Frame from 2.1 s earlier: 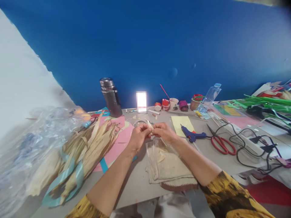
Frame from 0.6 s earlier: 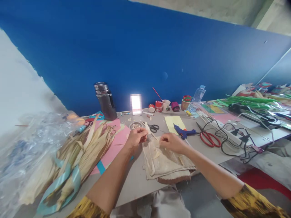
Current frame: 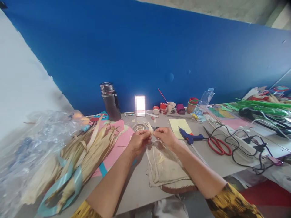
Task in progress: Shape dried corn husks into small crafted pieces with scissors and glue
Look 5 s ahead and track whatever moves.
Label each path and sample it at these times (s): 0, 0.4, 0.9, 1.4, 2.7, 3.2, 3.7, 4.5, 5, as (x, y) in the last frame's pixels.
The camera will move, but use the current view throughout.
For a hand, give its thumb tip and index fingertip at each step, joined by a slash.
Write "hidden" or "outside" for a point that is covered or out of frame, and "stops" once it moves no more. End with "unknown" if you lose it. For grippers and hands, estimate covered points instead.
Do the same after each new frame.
small corn husk piece: (150, 128) (150, 129) (150, 129) (148, 128) (152, 129) (151, 130) (154, 132) (146, 127) (135, 119)
thin wooden stick: (160, 141) (159, 141) (159, 141) (159, 139) (159, 142) (159, 142) (152, 132) stops
left hand: (153, 132)/(151, 134) (154, 133)/(151, 133) (154, 132)/(150, 133) (153, 132)/(149, 134) (155, 132)/(152, 134) (155, 133)/(151, 134) (157, 138)/(154, 137) (148, 130)/(145, 131) (138, 122)/(135, 125)
right hand: (153, 133)/(156, 138) (154, 133)/(155, 138) (155, 133)/(157, 137) (156, 131)/(159, 136) (155, 133)/(157, 137) (155, 134)/(156, 137) (154, 132)/(156, 137) (159, 130)/(160, 131) (154, 135)/(151, 138)

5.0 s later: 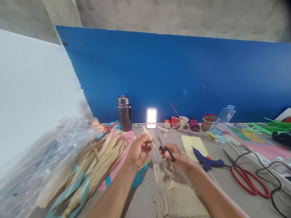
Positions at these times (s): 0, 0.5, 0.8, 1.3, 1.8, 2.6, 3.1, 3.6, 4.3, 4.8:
small corn husk piece: (147, 133) (148, 133) (148, 134) (146, 134) (143, 139) outside outside (151, 211) (139, 199) (140, 188)
black-handled scissors: (162, 146) (159, 150) (159, 150) (158, 152) (156, 157) outside outside (179, 206) (163, 198) outside
left hand: (149, 135)/(146, 138) (151, 136)/(148, 140) (151, 137)/(149, 141) (149, 138)/(147, 142) (146, 144)/(142, 148) outside outside outside (140, 202)/(138, 207) (143, 191)/(142, 197)
right hand: (165, 153)/(161, 154) (160, 156)/(161, 161) (159, 156)/(162, 161) (157, 159)/(163, 165) (159, 165)/(160, 170) outside outside (157, 210)/(161, 199) (158, 217)/(155, 206) outside

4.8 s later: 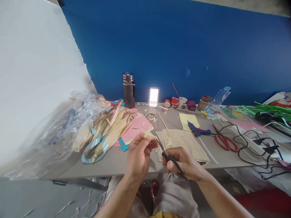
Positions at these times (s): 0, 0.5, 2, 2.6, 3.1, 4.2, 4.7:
small corn husk piece: (149, 136) (152, 133) (154, 121) (159, 125) (155, 115) (155, 112) (155, 112)
black-handled scissors: (165, 153) (164, 148) (170, 119) (164, 117) (166, 110) (161, 131) (160, 131)
left hand: (152, 136)/(151, 141) (154, 133)/(152, 137) (156, 120)/(153, 123) (157, 124)/(156, 125) (157, 118)/(153, 121) (159, 113)/(155, 118) (159, 113)/(154, 118)
right hand: (167, 165)/(166, 168) (163, 157)/(166, 164) (162, 125)/(162, 124) (163, 126)/(161, 123) (161, 119)/(162, 120) (155, 135)/(161, 141) (154, 133)/(162, 141)

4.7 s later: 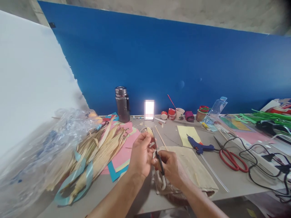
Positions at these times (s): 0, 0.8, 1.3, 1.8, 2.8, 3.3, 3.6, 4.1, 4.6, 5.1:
small corn husk piece: (150, 133) (149, 134) (152, 137) (153, 138) (158, 140) (158, 138) (148, 129) stops
black-handled scissors: (157, 154) (171, 142) (173, 145) (176, 136) (165, 128) (165, 130) (157, 135) (152, 141) stops
left hand: (154, 134)/(149, 139) (152, 135)/(150, 138) (155, 139)/(152, 140) (155, 141)/(152, 141) (157, 140)/(155, 140) (160, 140)/(156, 142) (150, 132)/(147, 135) (148, 132)/(146, 136) (150, 133)/(147, 136) (150, 135)/(148, 136)
right hand: (149, 159)/(160, 167) (173, 147)/(177, 149) (174, 147)/(179, 142) (170, 138)/(173, 143) (160, 135)/(162, 132) (160, 135)/(160, 136) (158, 138)/(156, 147) (150, 144)/(154, 151) (151, 142)/(157, 149) (151, 143)/(155, 151)

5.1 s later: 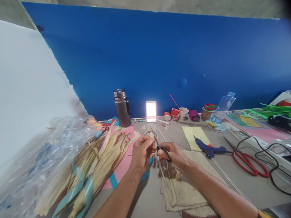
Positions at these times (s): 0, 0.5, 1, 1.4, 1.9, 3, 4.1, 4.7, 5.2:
small corn husk piece: (151, 136) (151, 136) (151, 137) (163, 146) (165, 151) (148, 136) (148, 137) (151, 139) (153, 139)
black-handled scissors: (158, 147) (158, 147) (159, 145) (170, 136) (174, 136) (157, 149) (157, 150) (167, 140) (171, 137)
left hand: (154, 141)/(152, 143) (154, 140)/(151, 143) (154, 140)/(151, 143) (164, 150)/(160, 151) (167, 151)/(169, 157) (152, 137)/(149, 142) (151, 139)/(149, 144) (153, 138)/(152, 141) (154, 144)/(151, 140)
right hand: (156, 151)/(161, 159) (156, 153)/(162, 157) (157, 150)/(164, 157) (164, 143)/(164, 140) (166, 147)/(165, 141) (154, 155)/(161, 161) (153, 157)/(162, 162) (161, 144)/(170, 148) (169, 144)/(176, 143)

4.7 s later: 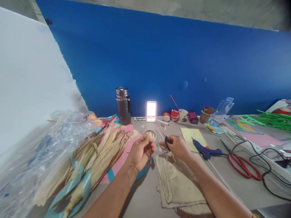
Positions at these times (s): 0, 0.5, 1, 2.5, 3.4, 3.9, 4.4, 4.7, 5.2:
small corn husk piece: (151, 137) (152, 137) (152, 137) (148, 136) (150, 137) (146, 135) stops
black-handled scissors: (165, 139) (169, 137) (165, 138) (159, 142) (159, 144) (157, 147) (156, 149) stops
left hand: (153, 136)/(151, 139) (153, 142)/(150, 138) (155, 141)/(151, 138) (150, 137)/(148, 139) (152, 138)/(150, 139) (150, 136)/(145, 137) (149, 137)/(145, 139) stops
right hand: (159, 143)/(168, 147) (167, 144)/(174, 143) (161, 140)/(166, 145) (157, 146)/(159, 154) (156, 150)/(162, 155) (154, 152)/(161, 157) (152, 156)/(160, 158) stops

